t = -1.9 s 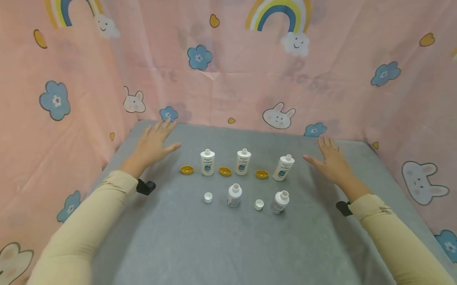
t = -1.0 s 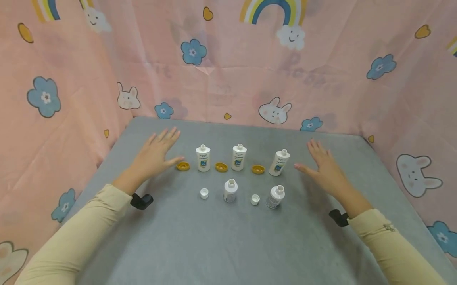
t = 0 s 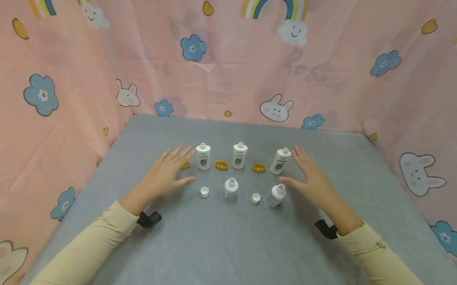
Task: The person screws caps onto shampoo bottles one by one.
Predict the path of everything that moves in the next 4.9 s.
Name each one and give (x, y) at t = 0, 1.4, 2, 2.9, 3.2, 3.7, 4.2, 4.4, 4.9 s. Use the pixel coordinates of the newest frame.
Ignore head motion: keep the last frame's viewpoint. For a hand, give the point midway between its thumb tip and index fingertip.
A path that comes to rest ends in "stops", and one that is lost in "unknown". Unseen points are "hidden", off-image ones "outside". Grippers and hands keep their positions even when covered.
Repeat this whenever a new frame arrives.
small round white bottle: (231, 190) (231, 190) (231, 190) (231, 190) (231, 188) (231, 189) (231, 189) (231, 189) (234, 179)
white screw cap: (204, 192) (204, 192) (204, 192) (204, 192) (204, 191) (205, 191) (204, 191) (204, 190) (206, 178)
left hand: (202, 164) (216, 183) (215, 186) (215, 189) (215, 190) (215, 190) (215, 191) (214, 190) (216, 178)
right hand: (292, 163) (245, 181) (239, 184) (236, 186) (235, 186) (236, 188) (236, 188) (237, 188) (240, 179)

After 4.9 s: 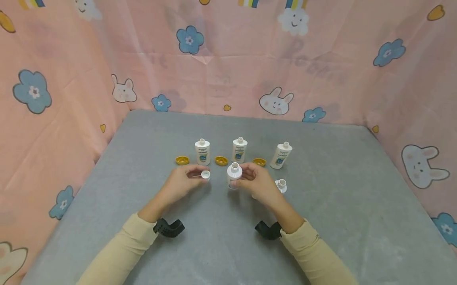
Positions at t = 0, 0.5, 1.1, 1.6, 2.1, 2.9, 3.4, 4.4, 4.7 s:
white screw cap: (206, 175) (214, 155) (216, 160) (213, 157) (218, 158) (222, 163) stops
left hand: (216, 175) (223, 157) (225, 160) (222, 158) (225, 156) (230, 162) stops

